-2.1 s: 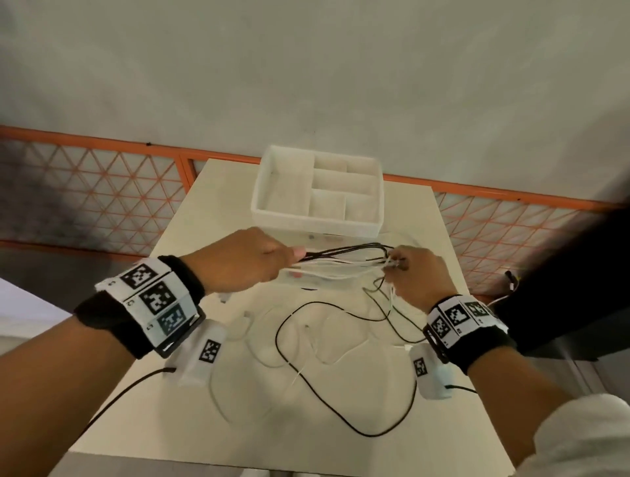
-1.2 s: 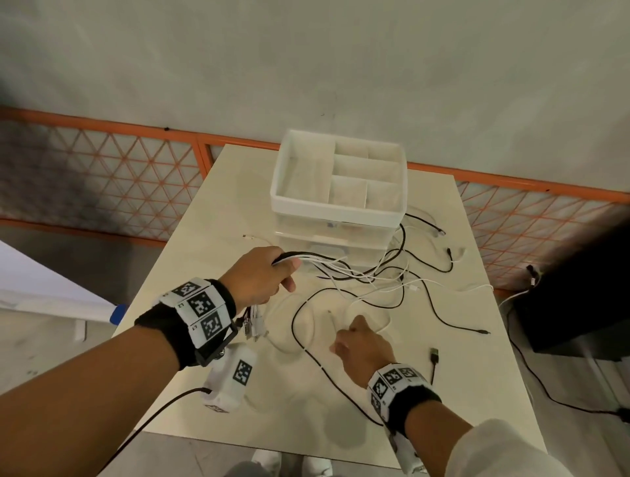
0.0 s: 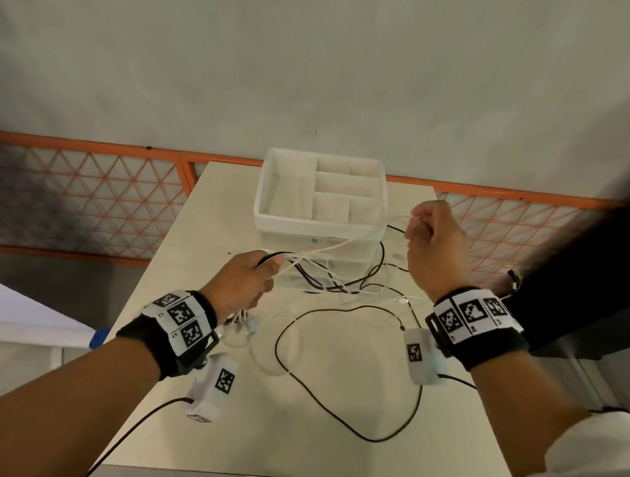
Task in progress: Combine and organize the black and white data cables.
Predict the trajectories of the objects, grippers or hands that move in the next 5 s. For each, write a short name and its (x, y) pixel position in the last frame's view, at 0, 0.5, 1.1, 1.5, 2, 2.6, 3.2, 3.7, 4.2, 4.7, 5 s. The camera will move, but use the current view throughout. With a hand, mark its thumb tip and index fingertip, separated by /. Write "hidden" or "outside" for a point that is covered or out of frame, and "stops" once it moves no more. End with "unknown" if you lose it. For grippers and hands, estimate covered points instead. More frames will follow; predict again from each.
bundle of black and white data cables: (330, 280) (334, 284) (331, 285) (338, 281) (333, 294) (345, 294) (343, 269) (319, 263) (313, 287) (310, 296) (312, 288)
black data cable: (310, 393) (310, 393) (310, 393) (310, 393) (325, 399) (330, 395) (325, 388) (348, 271) (362, 223) (358, 221) hidden
left hand: (281, 255)/(272, 274) (288, 252)/(271, 272) (292, 244)/(265, 263) (313, 286)/(311, 312) (288, 296)/(282, 305) (297, 289)/(294, 302) (317, 258)/(309, 279) (295, 228)/(292, 234) (268, 242)/(247, 260) (250, 250)/(241, 273) (247, 241)/(259, 267)
right hand: (426, 227)/(412, 215) (435, 218)/(428, 218) (380, 294)/(378, 266) (356, 276)/(357, 278) (403, 349)/(408, 346) (400, 355)/(400, 360) (289, 320)/(297, 309) (374, 306)/(379, 311) (421, 224)/(421, 225) (428, 176)/(440, 182) (402, 307)/(397, 292)

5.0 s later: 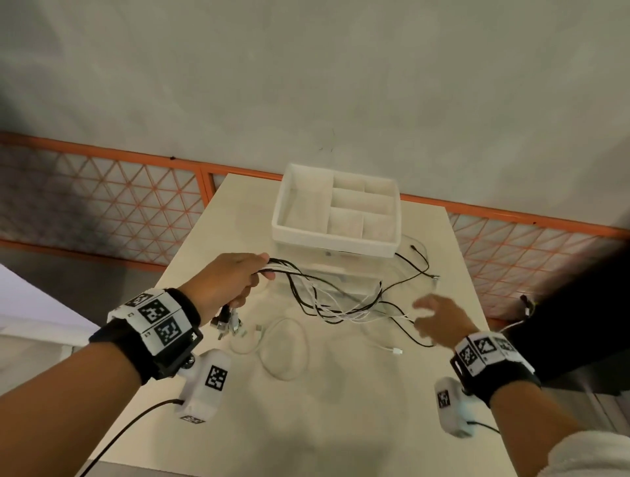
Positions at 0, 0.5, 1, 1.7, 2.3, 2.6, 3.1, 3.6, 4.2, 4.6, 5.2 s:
bundle of black and white data cables: (325, 300) (309, 328) (319, 317) (318, 287) (339, 280) (347, 297) (345, 301) (366, 289) (392, 272) (378, 283) (373, 293)
white data cable: (285, 377) (285, 377) (278, 375) (284, 319) (414, 297) (443, 271) hidden hidden hidden hidden hidden
left hand: (265, 251)/(274, 277) (284, 321)/(259, 344) (259, 329)/(251, 335) (300, 290)/(306, 303) (305, 240)/(302, 249) (319, 240)/(302, 270) (335, 284)/(336, 292) (347, 296)/(353, 303) (329, 231)/(367, 275) (349, 232)/(358, 275) (372, 245)/(379, 282)
right hand: (412, 325)/(407, 310) (316, 335)/(320, 340) (290, 381)/(284, 366) (300, 315)/(300, 321) (424, 298)/(426, 316) (455, 240)/(449, 256) (368, 309)/(370, 268) (359, 294)/(359, 280) (390, 281)/(384, 264) (372, 290)/(365, 284) (351, 292)/(351, 286)

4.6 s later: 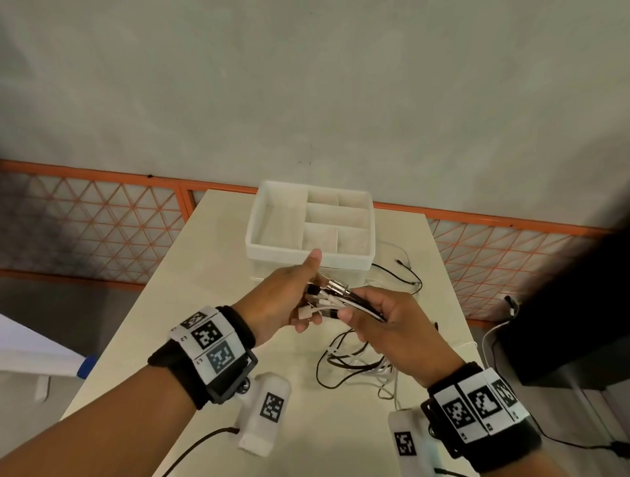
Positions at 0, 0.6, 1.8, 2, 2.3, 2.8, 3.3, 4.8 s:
bundle of black and white data cables: (349, 300) (344, 310) (331, 316) (322, 309) (327, 332) (348, 297) (339, 282) (336, 279)
left hand: (318, 250)/(331, 292) (340, 262)/(351, 298) (338, 279)/(328, 297) (310, 274)/(305, 277) (321, 268)/(317, 275) (338, 269)/(327, 301) (319, 226)/(310, 251) (312, 227)/(318, 236)
right hand: (343, 307)/(336, 302) (322, 311)/(323, 304) (316, 307)/(322, 302) (321, 327)/(327, 332) (318, 335)/(317, 342) (363, 301)/(370, 301) (361, 328)/(368, 346) (340, 239)/(341, 236)

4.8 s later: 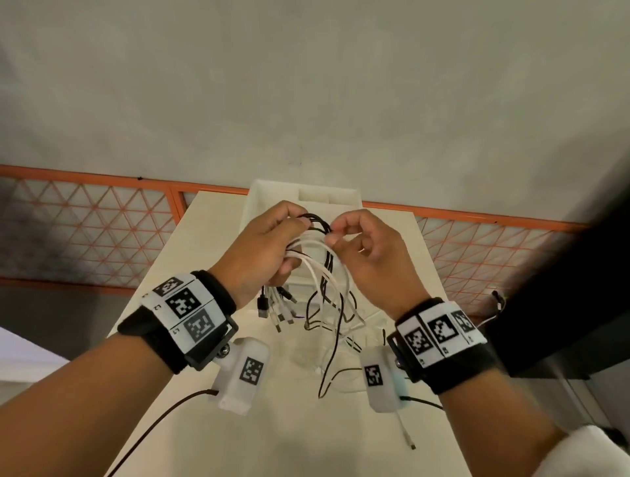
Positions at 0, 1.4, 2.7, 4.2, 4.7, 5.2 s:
bundle of black and white data cables: (327, 270) (324, 266) (317, 267) (313, 250) (306, 259) (307, 271)
left hand: (303, 222)/(308, 229) (299, 211)/(314, 220) (271, 262)/(288, 310) (317, 215)/(300, 223) (295, 203)/(290, 215) (307, 221)/(304, 231)
right hand: (330, 232)/(330, 229) (302, 297)/(325, 206) (366, 235)/(378, 243) (369, 291)/(366, 307) (380, 316)/(384, 322) (347, 271)/(358, 255)

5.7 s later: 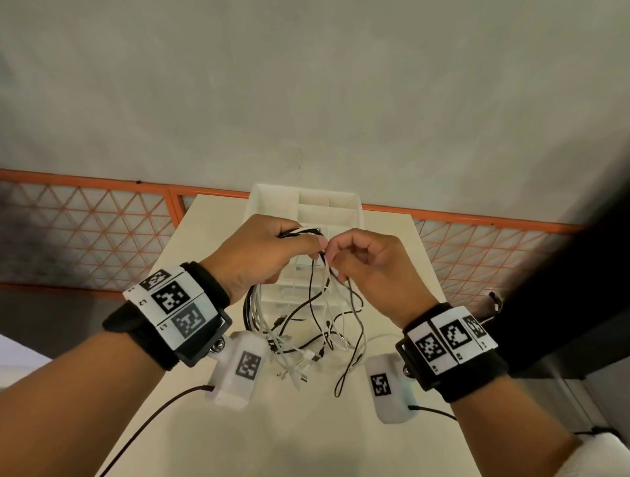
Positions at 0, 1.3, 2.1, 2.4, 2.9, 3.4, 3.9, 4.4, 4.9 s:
bundle of black and white data cables: (310, 285) (326, 259) (321, 248) (319, 260) (307, 240) (333, 257) (331, 261) (333, 249) (330, 229)
left hand: (324, 240)/(315, 255) (330, 196)/(329, 208) (308, 176)/(314, 188) (319, 186)/(324, 197) (300, 162)/(309, 174) (356, 221)/(357, 232) (271, 224)/(251, 248) (288, 181)/(260, 214) (282, 151)/(280, 179)
right hand: (331, 254)/(328, 257) (350, 296)/(365, 315) (399, 348)/(396, 311) (397, 337)/(395, 269) (359, 375)/(377, 315) (310, 256)/(341, 200) (394, 287)/(384, 284) (392, 328)/(387, 330) (394, 329)/(389, 323)

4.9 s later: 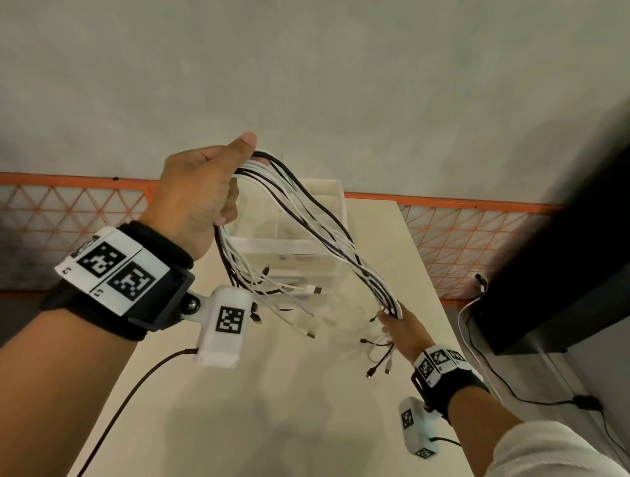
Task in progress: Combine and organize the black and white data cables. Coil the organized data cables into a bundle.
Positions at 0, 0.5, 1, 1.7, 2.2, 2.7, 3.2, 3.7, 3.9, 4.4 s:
bundle of black and white data cables: (310, 216) (307, 236) (306, 248) (321, 261) (335, 247) (310, 259) (312, 281) (332, 330) (314, 319) (280, 286)
left hand: (252, 135)/(254, 165) (265, 138)/(279, 167) (304, 158)/(313, 182) (332, 204)/(325, 224) (287, 228)/(268, 263) (237, 268)/(201, 302) (247, 261)/(223, 291) (275, 305)/(247, 315) (302, 304)/(278, 313) (252, 299)/(250, 320)
right hand: (380, 313)/(375, 308) (384, 329)/(389, 345) (338, 279)/(366, 225) (313, 254)/(318, 260) (394, 259)/(387, 270) (390, 228)/(383, 216) (386, 275)/(390, 262) (397, 321)/(389, 296) (322, 318)/(312, 270) (295, 299)/(287, 280)

